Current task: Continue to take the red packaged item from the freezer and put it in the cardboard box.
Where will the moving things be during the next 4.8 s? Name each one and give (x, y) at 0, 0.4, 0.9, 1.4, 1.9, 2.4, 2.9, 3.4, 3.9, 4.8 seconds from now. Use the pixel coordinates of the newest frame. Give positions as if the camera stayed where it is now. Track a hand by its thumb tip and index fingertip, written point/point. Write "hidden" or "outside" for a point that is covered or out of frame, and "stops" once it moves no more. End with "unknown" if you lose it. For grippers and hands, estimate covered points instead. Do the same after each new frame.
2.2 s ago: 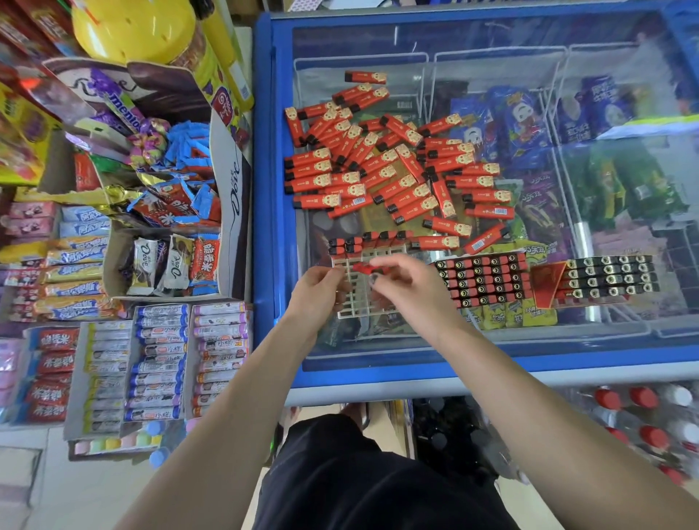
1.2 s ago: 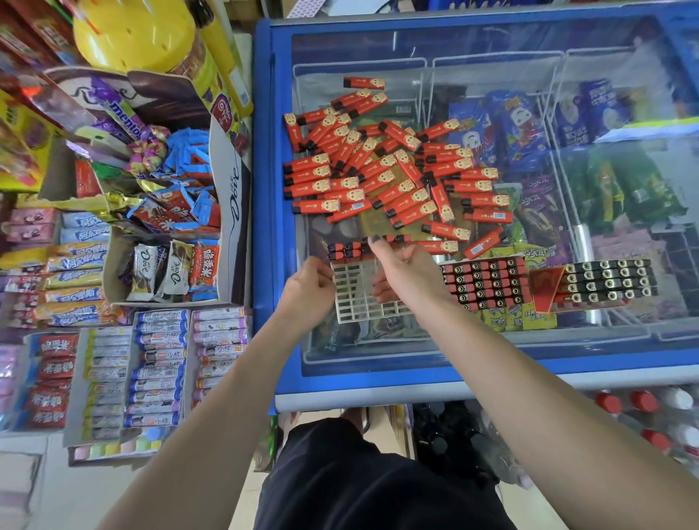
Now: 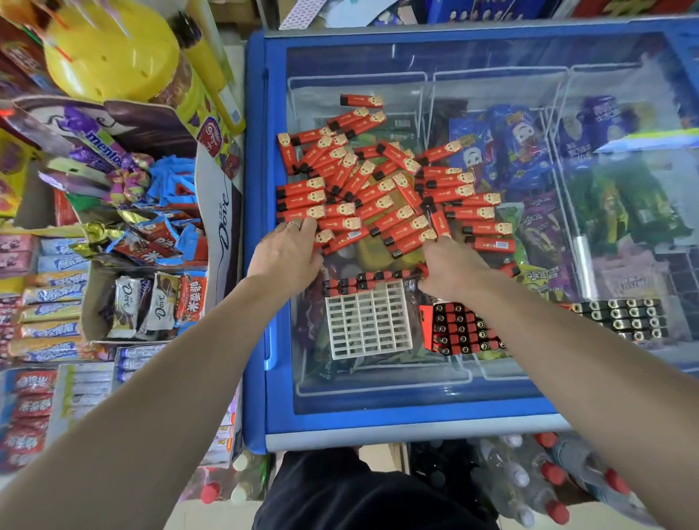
bunch of red lighters: (325, 229) (333, 230) (339, 236) (318, 227) (326, 304) (332, 335) (332, 337) (337, 343) (336, 340) (325, 341)
bunch of red lighters: (413, 236) (400, 234) (399, 233) (425, 221) (387, 321) (385, 353) (399, 364) (397, 366) (408, 378) (404, 349)
left hand: (312, 247)/(307, 236) (343, 247)/(331, 215) (332, 255)/(325, 229) (322, 241)/(321, 238) (356, 300)/(362, 300) (364, 339)/(360, 319) (347, 344)/(354, 340) (369, 348)/(360, 330) (368, 349)/(350, 326) (344, 350)/(334, 331)
right hand: (425, 279)/(430, 265) (427, 242)/(406, 218) (414, 247)/(408, 225) (408, 222)/(417, 215) (360, 304)/(367, 293) (358, 322)/(355, 330) (388, 325)/(382, 314) (388, 321)/(378, 299) (387, 315)/(386, 330) (390, 285)/(391, 287)

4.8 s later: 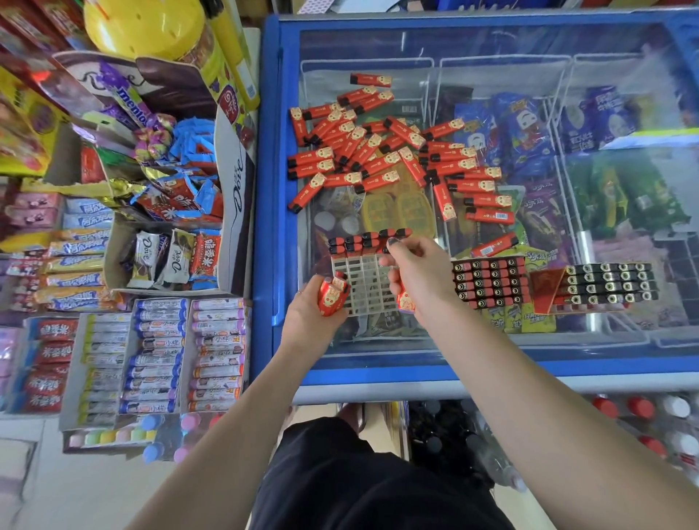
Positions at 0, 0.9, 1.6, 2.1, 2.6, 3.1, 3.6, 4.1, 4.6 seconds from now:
bunch of red lighters: (331, 295) (353, 299) (338, 287) (327, 293) (328, 294) (324, 293) (331, 294) (310, 285) (315, 289)
bunch of red lighters: (405, 299) (393, 299) (425, 318) (433, 296) (433, 299) (427, 296) (374, 293) (353, 274) (338, 261)
left hand: (348, 309)/(339, 290) (385, 316)/(372, 296) (369, 306)/(352, 287) (349, 307)/(332, 290) (346, 311)/(334, 295) (348, 306)/(333, 290) (363, 307)/(356, 295) (335, 302)/(321, 285) (338, 303)/(322, 288)
right hand: (393, 245)/(394, 248) (396, 267)/(387, 262) (395, 268)/(390, 270) (415, 248)/(406, 239) (418, 252)/(413, 244) (411, 233)/(416, 241) (385, 266)/(372, 249) (363, 268)/(357, 256) (346, 265)/(341, 255)

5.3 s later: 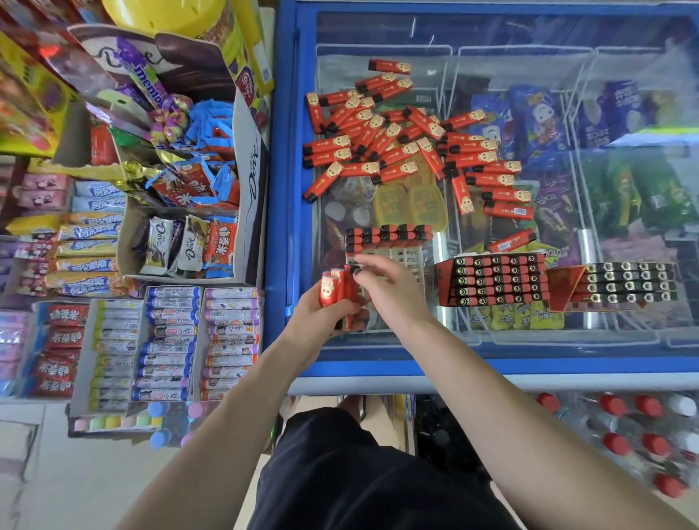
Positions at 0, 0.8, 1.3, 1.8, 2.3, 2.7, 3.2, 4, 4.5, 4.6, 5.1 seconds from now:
bunch of red lighters: (336, 288) (329, 285) (335, 282) (336, 283) (346, 283) (354, 282) (349, 285) (357, 284) (345, 279) (347, 281) (356, 288)
red lighter: (352, 282) (370, 279) (379, 248) (372, 249) (371, 247) (371, 247) (371, 247) (371, 247) hidden hidden hidden
red lighter: hidden hidden hidden hidden hidden (373, 277) (399, 251) (390, 246) stops
red lighter: hidden hidden hidden hidden hidden hidden hidden hidden (385, 275) (403, 268) (406, 251)
left hand: (356, 308)/(355, 293) (353, 290)/(348, 285) (353, 295)/(348, 288) (355, 294)/(350, 281) (370, 291)/(362, 281) (380, 291)/(375, 278) (361, 294)/(361, 286) (370, 285)/(371, 283) stops
right hand: (361, 273)/(352, 256) (382, 275)/(378, 265) (387, 252)/(383, 238) (378, 256)/(377, 249) (375, 265)/(377, 265) (383, 281)/(377, 264) (407, 258)/(401, 242) (388, 245)/(397, 259) (400, 281)/(395, 276) (410, 267)/(405, 265) (411, 257)/(409, 244)

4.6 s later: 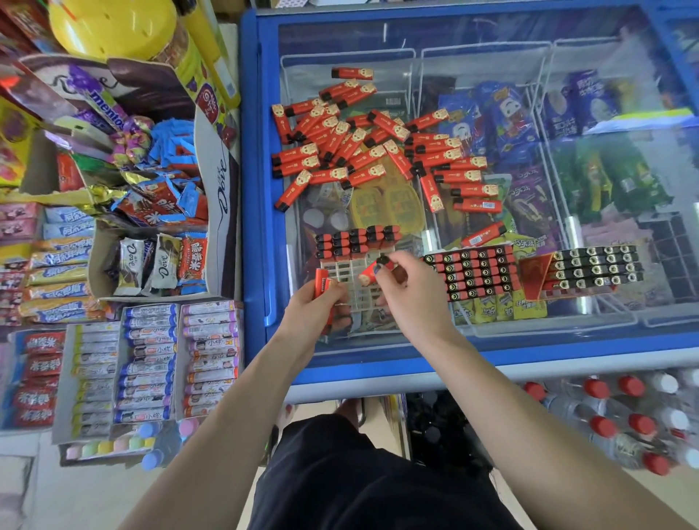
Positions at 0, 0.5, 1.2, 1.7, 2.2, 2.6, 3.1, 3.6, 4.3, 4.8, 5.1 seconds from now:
bunch of red lighters: (322, 286) (332, 293) (324, 281) (336, 292) (335, 285) (324, 279) (325, 272) (324, 261) (325, 254) (326, 263) (326, 263)
red lighter: (375, 270) (378, 253) (374, 246) (374, 246) (374, 246) (374, 246) (374, 246) hidden hidden hidden hidden
red lighter: hidden (342, 304) (359, 282) (396, 249) (399, 245) (393, 242) (393, 247) (393, 247) (393, 247) hidden hidden
bunch of red lighters: hidden hidden hidden hidden hidden (369, 167) (369, 167) (369, 167) (369, 167) (357, 161) (351, 158)
left hand: (343, 285)/(345, 289) (341, 287)/(345, 287) (348, 279)/(353, 279) (328, 293)/(347, 290) (336, 284)/(333, 281) (322, 283)/(324, 275) (323, 266)/(324, 267) (328, 263)/(314, 263) (323, 252)/(315, 261) (309, 205)/(288, 164) (316, 200)/(296, 144)
right hand: (381, 268)/(377, 266) (383, 259)/(380, 246) (367, 294)/(371, 281) (407, 249)/(402, 238) (404, 251)/(402, 240) (400, 239)/(402, 240) (403, 246)/(414, 235) (371, 302)/(370, 274) (368, 321)/(364, 293) (358, 195)/(332, 147) (372, 189)/(330, 133)

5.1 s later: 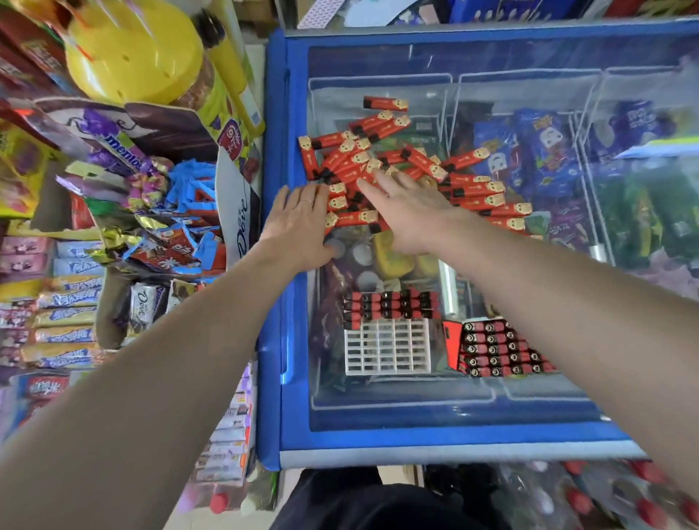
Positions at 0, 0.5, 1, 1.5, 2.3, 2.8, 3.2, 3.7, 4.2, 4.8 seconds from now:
bunch of red lighters: (328, 202) (331, 220) (340, 224) (376, 244) (351, 254) (346, 339) (342, 347) (347, 368) (331, 355) (334, 342)
bunch of red lighters: (382, 202) (375, 206) (385, 226) (424, 212) (431, 255) (417, 313) (432, 349) (420, 390) (407, 377) (400, 377)
left hand: (341, 243)/(323, 181) (339, 238)/(319, 214) (338, 239)/(328, 224) (375, 259)/(374, 234) (374, 254)/(379, 258) (388, 338)/(373, 336) (374, 364)/(352, 358) (373, 378)/(362, 374) (364, 359)/(345, 360) (371, 335)/(352, 344)
right hand: (404, 237)/(362, 174) (399, 227)/(372, 182) (405, 241)/(395, 219) (410, 224)/(416, 218) (429, 236)/(416, 233) (396, 310)/(394, 296) (409, 330)/(412, 329) (390, 357)/(394, 360) (384, 340)/(379, 337) (376, 345)/(371, 326)

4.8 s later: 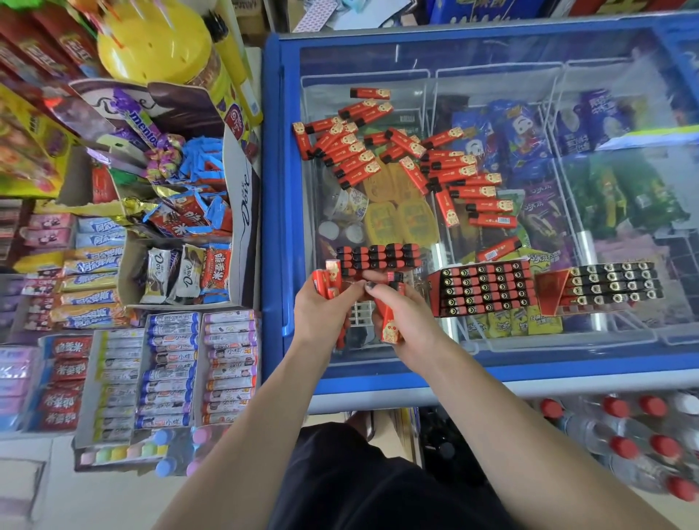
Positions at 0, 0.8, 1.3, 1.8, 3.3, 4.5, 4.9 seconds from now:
bunch of red lighters: (329, 290) (344, 303) (348, 303) (346, 297) (350, 293) (352, 299) (346, 303)
bunch of red lighters: (388, 315) (401, 309) (405, 311) (417, 317) (411, 333) (401, 320) (406, 294)
left hand: (361, 282)/(345, 291) (377, 307)/(362, 311) (377, 314)/(365, 305) (371, 305)/(359, 298) (382, 296)/(369, 296) (381, 307)/(369, 304) (371, 302)/(357, 311)
right hand: (365, 288)/(361, 274) (389, 277)/(390, 275) (393, 285)/(387, 293) (391, 292)/(388, 294) (402, 304)/(388, 293) (400, 317)/(390, 287) (407, 284)/(404, 275)

